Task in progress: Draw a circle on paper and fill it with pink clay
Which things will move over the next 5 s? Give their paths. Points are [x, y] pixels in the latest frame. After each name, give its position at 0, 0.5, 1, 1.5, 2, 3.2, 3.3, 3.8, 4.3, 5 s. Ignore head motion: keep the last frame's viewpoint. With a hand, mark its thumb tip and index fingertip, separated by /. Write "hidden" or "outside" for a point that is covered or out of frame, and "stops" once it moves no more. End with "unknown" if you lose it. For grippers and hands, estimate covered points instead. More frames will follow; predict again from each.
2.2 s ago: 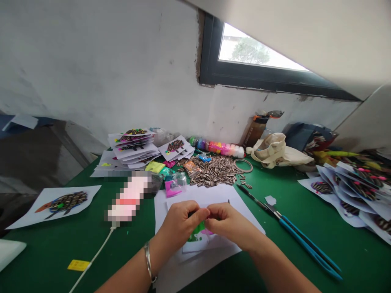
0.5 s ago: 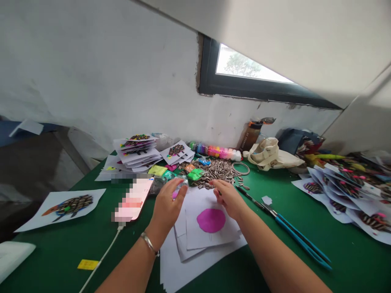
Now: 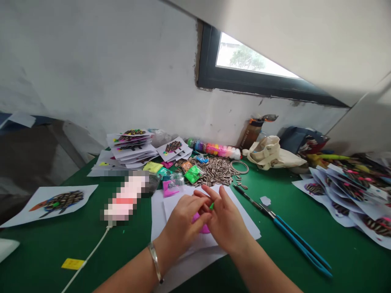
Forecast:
small piece of green clay: [212, 206] [207, 206] [202, 206] [204, 204] [205, 202] hidden hidden hidden [198, 214] hidden
left hand: [208, 213]/[211, 203] [201, 199]/[199, 211] [204, 198]/[202, 221] [198, 196]/[201, 207] [196, 193]/[196, 203] [195, 192]/[195, 202] [195, 193]/[195, 202] [195, 193]/[196, 203] [194, 193]/[195, 204] [190, 201]/[180, 212]
right hand: [220, 186]/[203, 187] [203, 202]/[201, 194] [200, 207]/[197, 205] [215, 192]/[211, 194] [206, 203]/[202, 200] [202, 208]/[202, 214] [202, 207]/[201, 215] [202, 210]/[201, 218] [199, 215]/[197, 213] [193, 223]/[189, 232]

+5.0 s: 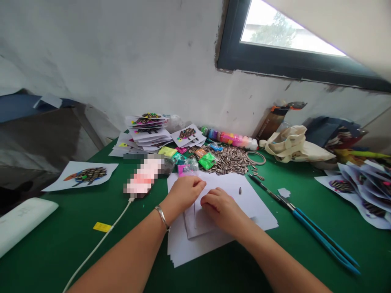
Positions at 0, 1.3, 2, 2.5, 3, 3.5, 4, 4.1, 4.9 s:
left hand: [204, 183]/[196, 192] [203, 187]/[203, 195] [203, 187]/[204, 194] [202, 187]/[203, 195] stops
right hand: [207, 204]/[203, 211] [206, 223]/[203, 206] [207, 219]/[203, 203] [205, 227]/[200, 211] [205, 228]/[201, 213] [208, 223]/[204, 212] [209, 220]/[205, 212] [210, 219]/[206, 208] [209, 221]/[205, 214]

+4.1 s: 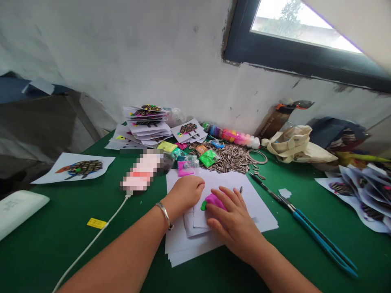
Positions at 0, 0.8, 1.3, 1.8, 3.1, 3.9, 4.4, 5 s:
left hand: [204, 185]/[202, 194] [203, 185]/[201, 194] [203, 185]/[201, 195] [203, 184]/[201, 194] [204, 184]/[202, 194] [204, 184]/[203, 193] [204, 183]/[204, 192] [204, 183]/[205, 187]
right hand: [210, 218]/[205, 207] [209, 220]/[204, 212] [210, 219]/[205, 212] [211, 217]/[204, 205] [206, 223]/[202, 206] [204, 227]/[200, 211] [204, 229]/[200, 212] [212, 225]/[205, 211]

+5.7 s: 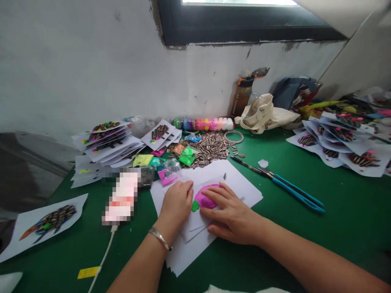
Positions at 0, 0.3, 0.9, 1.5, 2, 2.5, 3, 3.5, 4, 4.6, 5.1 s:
left hand: [191, 189]/[194, 185] [191, 189]/[194, 184] [192, 190]/[195, 186] [193, 190]/[195, 187] [192, 191]/[195, 187] [193, 191]/[195, 187] [186, 188]/[190, 185] [130, 191]/[125, 188] [194, 226]/[188, 203] [194, 224]/[192, 203] [194, 225]/[192, 202]
right hand: [211, 229]/[200, 212] [208, 227]/[199, 211] [209, 228]/[199, 207] [208, 227]/[199, 206] [205, 233]/[196, 210] [204, 234]/[195, 212] [205, 235]/[194, 212] [206, 231]/[195, 207] stops

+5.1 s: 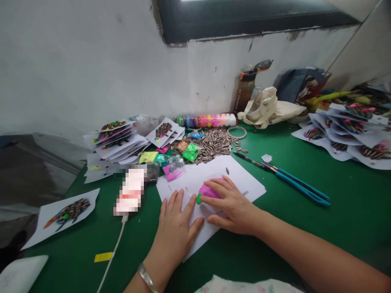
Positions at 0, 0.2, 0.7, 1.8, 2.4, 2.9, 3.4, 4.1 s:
right hand: [209, 221]/[200, 202] [208, 222]/[200, 203] [204, 217]/[197, 195] [204, 211]/[197, 194] [204, 213]/[196, 190] [205, 220]/[200, 204] [205, 217]/[200, 199] [203, 212]/[198, 192]

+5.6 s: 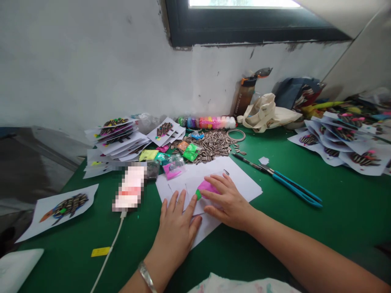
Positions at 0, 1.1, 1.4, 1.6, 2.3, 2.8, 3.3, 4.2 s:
right hand: [206, 208]/[199, 194] [206, 206]/[200, 196] [206, 207]/[200, 199] [206, 206]/[200, 198] [206, 209]/[199, 201] [204, 214]/[198, 204] [203, 215]/[196, 202] [209, 206]/[203, 198]

